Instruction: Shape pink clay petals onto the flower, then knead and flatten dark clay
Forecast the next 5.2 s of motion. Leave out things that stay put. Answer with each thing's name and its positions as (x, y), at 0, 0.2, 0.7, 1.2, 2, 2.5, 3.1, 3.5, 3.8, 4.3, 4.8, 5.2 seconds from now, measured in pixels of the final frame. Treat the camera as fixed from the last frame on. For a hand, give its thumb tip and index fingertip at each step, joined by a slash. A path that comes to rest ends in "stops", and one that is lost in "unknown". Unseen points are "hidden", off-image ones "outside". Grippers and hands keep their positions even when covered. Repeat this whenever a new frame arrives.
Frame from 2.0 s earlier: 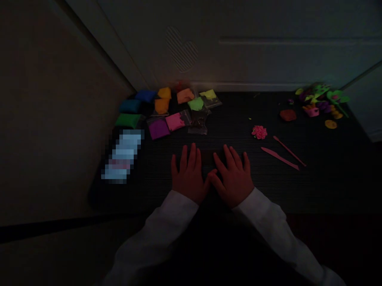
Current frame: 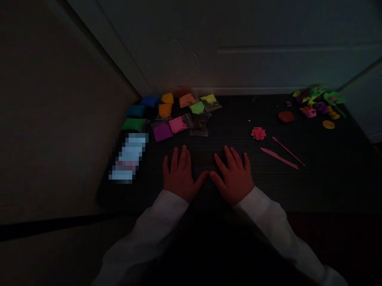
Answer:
left hand: (206, 172)/(190, 150) (204, 171)/(190, 151) (198, 171)/(186, 151) (197, 172)/(179, 151) (194, 175)/(183, 157) (193, 176)/(186, 162) (193, 179)/(188, 164) (193, 179)/(189, 164) (193, 179)/(190, 162) (193, 172)/(184, 152) (196, 170)/(186, 152) (199, 170)/(191, 152)

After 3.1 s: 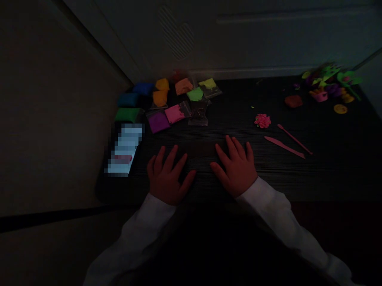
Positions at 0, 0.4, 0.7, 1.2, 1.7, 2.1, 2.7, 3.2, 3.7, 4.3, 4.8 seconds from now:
left hand: (193, 171)/(188, 155) (194, 171)/(188, 155) (193, 171)/(190, 153) (193, 164)/(183, 143) (196, 162)/(184, 143) (199, 161)/(190, 143) (200, 162)/(188, 142) (202, 163)/(193, 142) (205, 164)/(196, 142) (208, 165)/(198, 142) unknown

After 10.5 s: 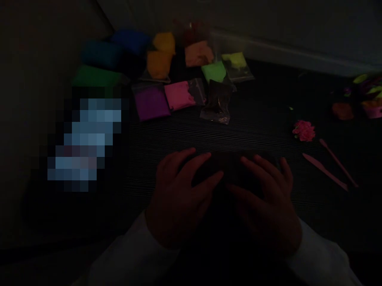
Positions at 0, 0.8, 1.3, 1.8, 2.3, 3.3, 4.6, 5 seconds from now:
right hand: (235, 196)/(229, 187) (233, 194)/(226, 179) (235, 197)/(227, 185) (232, 197)/(225, 179) (236, 194)/(230, 180) (237, 194)/(230, 176) (231, 177)/(229, 173) (231, 180)/(228, 173)

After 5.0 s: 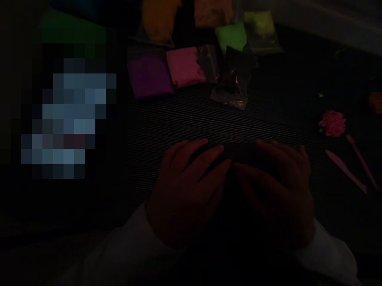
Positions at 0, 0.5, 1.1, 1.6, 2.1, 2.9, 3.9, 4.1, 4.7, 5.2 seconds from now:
dark clay strip: (238, 155) (237, 156) (238, 156) (239, 157) (237, 156) (234, 158) (230, 158) (229, 158) (226, 159) (220, 160)
left hand: (220, 181)/(231, 163) (221, 180)/(232, 164) (221, 179)/(234, 166) (220, 180)/(231, 158) (216, 178)/(225, 155) (215, 180)/(225, 170) (210, 182)/(218, 173) (200, 171)/(209, 156) (200, 169)/(210, 155) (179, 175)/(192, 162)
right hand: (241, 175)/(239, 167) (241, 176)/(239, 167) (241, 182)/(240, 174) (243, 185)/(240, 176) (241, 184)/(237, 171) (232, 188)/(227, 175) (232, 189)/(227, 173) (230, 191)/(225, 174) (224, 197)/(215, 178) (229, 198)/(220, 179)

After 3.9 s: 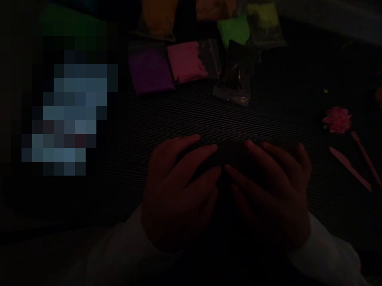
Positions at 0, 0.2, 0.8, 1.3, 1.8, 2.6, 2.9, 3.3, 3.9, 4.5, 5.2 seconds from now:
dark clay strip: (233, 155) (232, 155) (228, 156) (222, 157) (220, 155) (219, 152) stops
left hand: (212, 179)/(220, 170) (202, 168)/(211, 153) (202, 166)/(212, 152) (181, 172)/(194, 159) (185, 175)/(198, 164) (190, 176)/(201, 165) (192, 179)/(205, 164) (188, 180)/(202, 162) (189, 177)/(203, 160) (189, 186)/(202, 171) (192, 189)/(203, 176)
right hand: (235, 185)/(229, 170) (232, 188)/(227, 171) (226, 194)/(217, 175) (231, 195)/(223, 176) (224, 190)/(218, 165) (213, 186)/(210, 159) unknown

